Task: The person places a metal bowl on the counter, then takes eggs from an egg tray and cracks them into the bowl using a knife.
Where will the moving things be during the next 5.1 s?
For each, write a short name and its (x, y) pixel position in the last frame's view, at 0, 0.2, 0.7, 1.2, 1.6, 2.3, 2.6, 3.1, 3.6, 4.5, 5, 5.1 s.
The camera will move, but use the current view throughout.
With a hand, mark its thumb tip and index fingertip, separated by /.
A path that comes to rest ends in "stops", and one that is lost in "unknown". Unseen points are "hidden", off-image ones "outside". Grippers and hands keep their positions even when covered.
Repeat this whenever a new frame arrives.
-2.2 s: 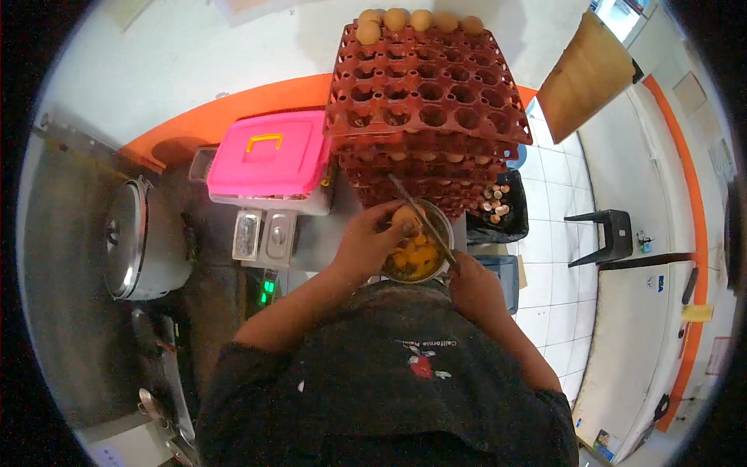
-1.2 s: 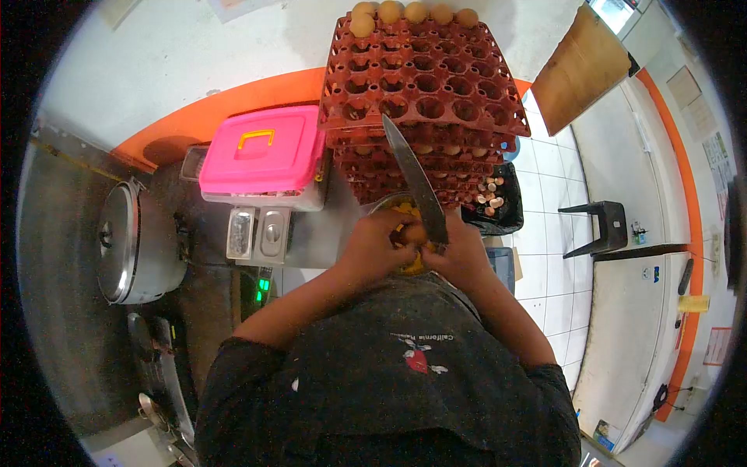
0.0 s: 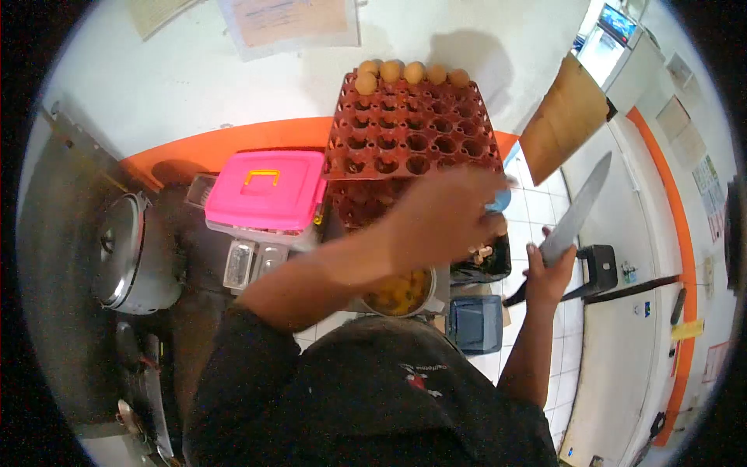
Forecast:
large kitchen knife: (567, 228) (539, 260) (487, 273) (414, 268) (421, 232) (439, 230) (546, 218) (531, 272) (471, 279) (435, 250) (412, 240) (406, 240)
brown egg: (365, 84) (372, 90) (401, 114) (398, 257) (405, 280) (410, 267) (514, 224) hidden hidden hidden hidden hidden
brown egg: (369, 69) (369, 69) (369, 69) (369, 69) (369, 69) (369, 69) (369, 69) (385, 121) (408, 205) (394, 264) (404, 281) (402, 281)
left hand: (490, 208)/(501, 179) (390, 84)/(392, 68) (400, 131)/(399, 98) (404, 261)/(403, 245) (403, 289)/(402, 269) (407, 275)/(402, 250) (489, 272)/(493, 222) (373, 77)/(380, 61) (414, 218)/(414, 175) (399, 272)/(394, 253) (402, 290)/(398, 268) (402, 290)/(397, 271)
right hand: (529, 246)/(550, 237) (508, 286)/(526, 272) (476, 306)/(483, 297) (434, 311)/(437, 295) (410, 290)/(430, 259) (423, 280)/(440, 254) (514, 237)/(532, 234) (506, 297)/(522, 284) (466, 309)/(470, 295) (430, 301)/(439, 279) (410, 294)/(424, 258) (407, 296)/(421, 255)

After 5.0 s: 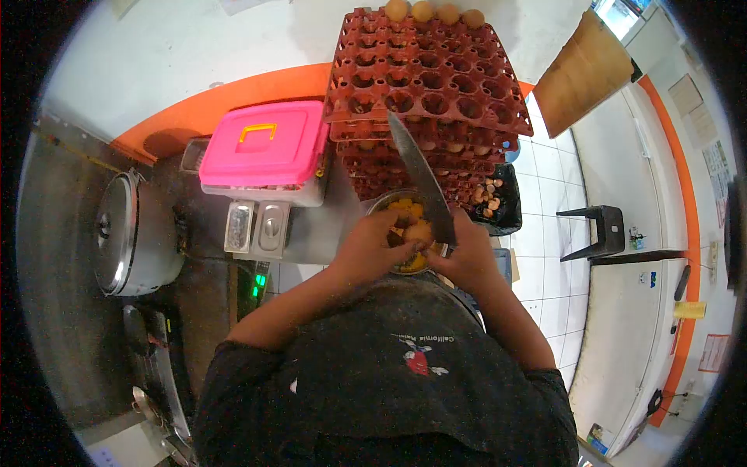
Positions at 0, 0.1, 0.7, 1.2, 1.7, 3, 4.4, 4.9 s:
large kitchen knife: (427, 189) (420, 190) (424, 186) (457, 182) (569, 185) (455, 233) (453, 182) (579, 198)
brown egg: (418, 235) (416, 235) (414, 231) (420, 220) (536, 189) hidden hidden hidden
brown egg: (397, 9) (397, 9) (397, 9) (397, 9) (397, 9) (412, 194) (420, 221) hidden
left hand: (417, 246)/(412, 221) (417, 245)/(411, 224) (412, 244)/(407, 219) (407, 220)/(396, 203) (538, 212)/(532, 178) (420, 207)/(415, 173) (422, 231)/(413, 205) (496, 92)/(499, 63)
right hand: (426, 250)/(441, 209) (423, 251)/(437, 206) (425, 241)/(437, 204) (436, 237)/(452, 208) (536, 201)/(550, 196) (471, 274)/(473, 263) (434, 236)/(454, 205) (546, 223)/(560, 210)

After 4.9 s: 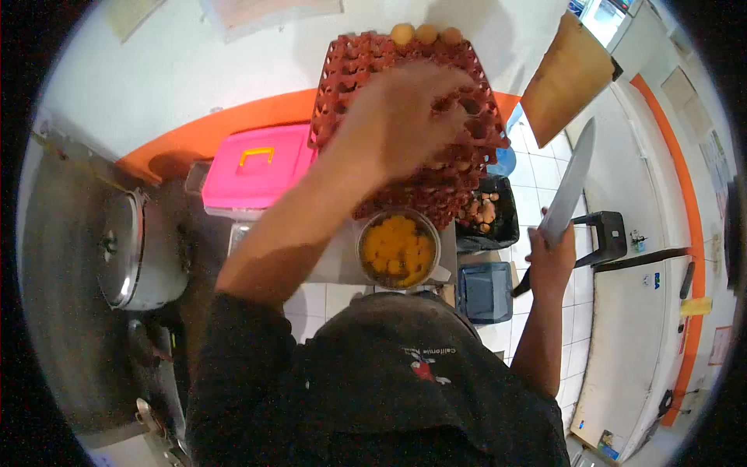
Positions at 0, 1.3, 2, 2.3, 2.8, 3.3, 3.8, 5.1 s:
large kitchen knife: (563, 204) (491, 234) (433, 227) (413, 201) (396, 208) (393, 205) (442, 203) (470, 239)
brown egg: (402, 34) (414, 3) (388, 230) (399, 250) (396, 249) (395, 246) (416, 236) hidden
brown egg: (426, 34) (426, 34) (426, 34) (426, 34) (426, 34) (426, 34) (426, 34) (430, 167)
left hand: (458, 109)/(463, 80) (417, 26)/outside (394, 236)/(392, 215) (400, 261)/(402, 238) (396, 261)/(393, 238) (394, 257)/(393, 232) (414, 248)/(412, 221) (429, 177)/(430, 129)
right hand: (530, 232)/(544, 218) (483, 285)/(487, 272) (432, 278)/(438, 254) (408, 264)/(425, 230) (405, 259)/(414, 232) (402, 255)/(415, 229) (428, 251)/(444, 229) (481, 283)/(479, 273)

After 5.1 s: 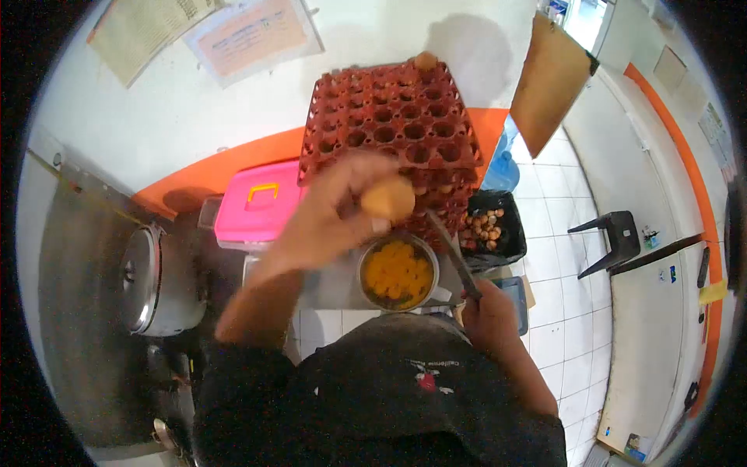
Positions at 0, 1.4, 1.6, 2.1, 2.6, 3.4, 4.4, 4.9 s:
large kitchen knife: (456, 259) (388, 238) (416, 228) (549, 206) (527, 267) (401, 254) (397, 230) (401, 223)
brown egg: (389, 198) (393, 272) (399, 261) hidden hidden hidden hidden hidden
brown egg: (426, 62) (426, 62) (426, 62) (426, 62) (412, 116) (378, 247) (388, 277) (390, 266)
left hand: (390, 207)/(390, 162) (384, 280)/(383, 263) (385, 269)/(381, 251) (475, 191)/(478, 162) (429, 66)/(427, 55) (381, 258)/(378, 234) (389, 281)/(386, 267) (385, 272)/(381, 254)
right hand: (471, 300)/(468, 292) (403, 278)/(408, 249) (409, 275)/(423, 248) (520, 222)/(537, 220) (508, 299)/(520, 288) (437, 296)/(433, 285) (394, 289)/(407, 245) (401, 277)/(413, 244)

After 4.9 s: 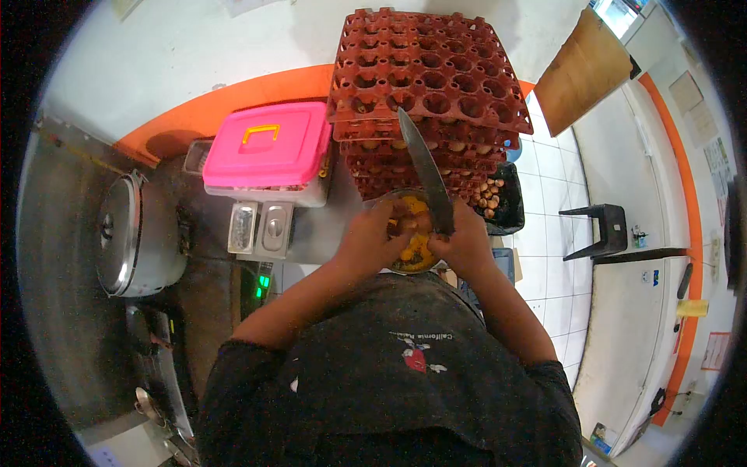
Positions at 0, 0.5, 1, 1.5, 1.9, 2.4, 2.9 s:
large kitchen knife: (431, 179) (515, 198) (525, 229) (461, 242) (450, 236) (449, 246) hidden
brown egg: (416, 224) (469, 218) hidden hidden hidden hidden hidden
left hand: (411, 230)/(405, 210) (460, 227)/(460, 201) (382, 218)/(374, 206) (366, 230)/(358, 223) (364, 230)/(356, 224) stops
right hand: (426, 236)/(441, 203) (476, 226)/(495, 208) (516, 252)/(522, 243) (464, 252)/(464, 241) (460, 246)/(456, 236) (459, 265)/(458, 253) (449, 253)/(457, 242)

